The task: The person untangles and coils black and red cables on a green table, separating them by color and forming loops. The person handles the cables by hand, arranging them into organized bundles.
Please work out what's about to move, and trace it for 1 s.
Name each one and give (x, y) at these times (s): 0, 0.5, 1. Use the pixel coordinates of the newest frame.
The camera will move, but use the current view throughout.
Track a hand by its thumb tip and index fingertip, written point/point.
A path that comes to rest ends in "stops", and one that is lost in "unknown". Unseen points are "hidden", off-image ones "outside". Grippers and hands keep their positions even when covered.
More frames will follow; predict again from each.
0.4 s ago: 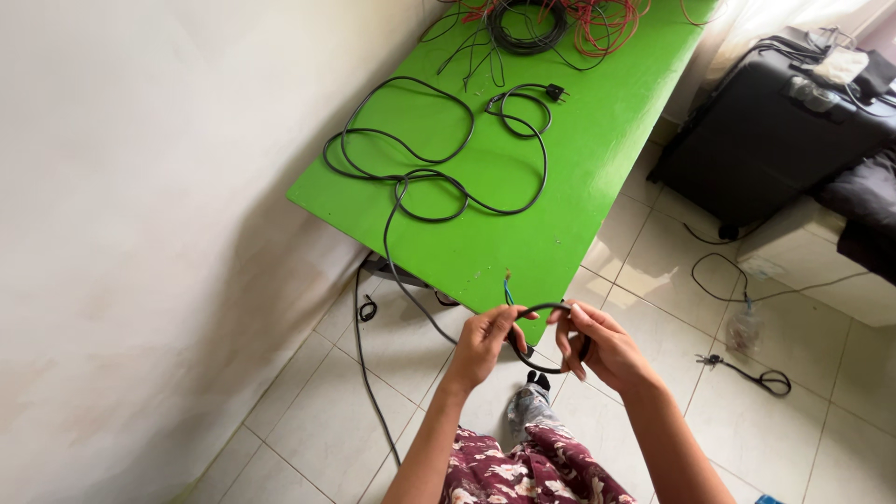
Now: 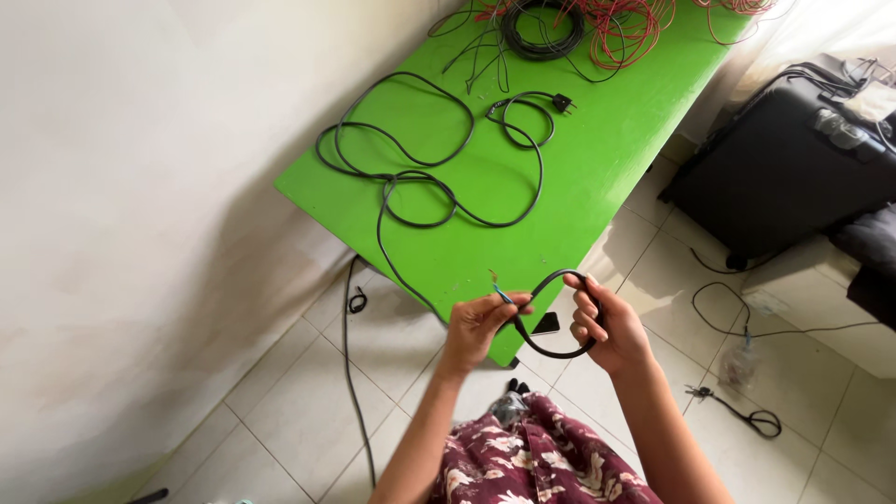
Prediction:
black power cable with plug: (556, 274) (562, 255) (539, 261)
left hand: (514, 306)/(524, 299) (555, 307)/(534, 306) (526, 271)/(523, 251)
right hand: (593, 281)/(569, 280) (596, 254)/(566, 259) (587, 261)/(556, 268)

